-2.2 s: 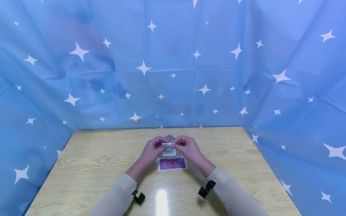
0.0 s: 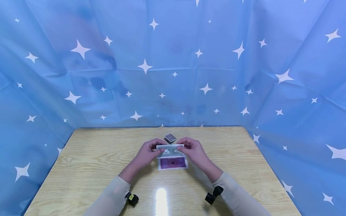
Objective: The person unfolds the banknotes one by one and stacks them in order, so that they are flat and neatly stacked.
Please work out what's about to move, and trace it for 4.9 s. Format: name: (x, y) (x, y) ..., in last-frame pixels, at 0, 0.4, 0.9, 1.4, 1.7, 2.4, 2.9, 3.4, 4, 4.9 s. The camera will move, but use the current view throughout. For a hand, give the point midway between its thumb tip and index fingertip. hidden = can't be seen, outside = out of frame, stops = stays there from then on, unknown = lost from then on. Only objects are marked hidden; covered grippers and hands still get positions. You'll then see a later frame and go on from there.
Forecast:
gray-green banknote: (170, 151) (171, 152) (172, 158) (173, 161) stops
left hand: (170, 148) (170, 149) (171, 154) (172, 157) (172, 157) (171, 159) (171, 159) (171, 155) (171, 134) (174, 136)
right hand: (181, 146) (181, 147) (181, 154) (182, 156) (181, 157) (182, 159) (182, 158) (182, 155) (180, 140) (176, 140)

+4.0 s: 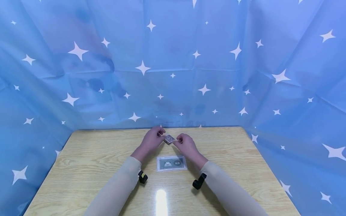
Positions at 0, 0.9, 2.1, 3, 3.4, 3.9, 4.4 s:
pinkish-brown banknote: (169, 139) (169, 139) (168, 140) (169, 149) stops
left hand: (169, 135) (173, 137) (172, 136) (170, 145) (170, 148) (169, 145) (171, 151)
right hand: (179, 141) (174, 141) (176, 138) (176, 146) (175, 148) (176, 151) (178, 147)

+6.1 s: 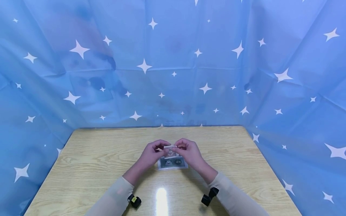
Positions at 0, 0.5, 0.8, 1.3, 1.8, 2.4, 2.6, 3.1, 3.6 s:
pinkish-brown banknote: (171, 152) (172, 152) (171, 151) (170, 151) (170, 152) (172, 155) (172, 156) (172, 160) (172, 162)
left hand: (174, 148) (175, 149) (173, 149) (170, 148) (169, 148) (171, 152) (171, 153) (172, 157) (172, 158)
right hand: (177, 148) (179, 148) (182, 147) (183, 147) (182, 147) (181, 151) (182, 152) (181, 156) (181, 158)

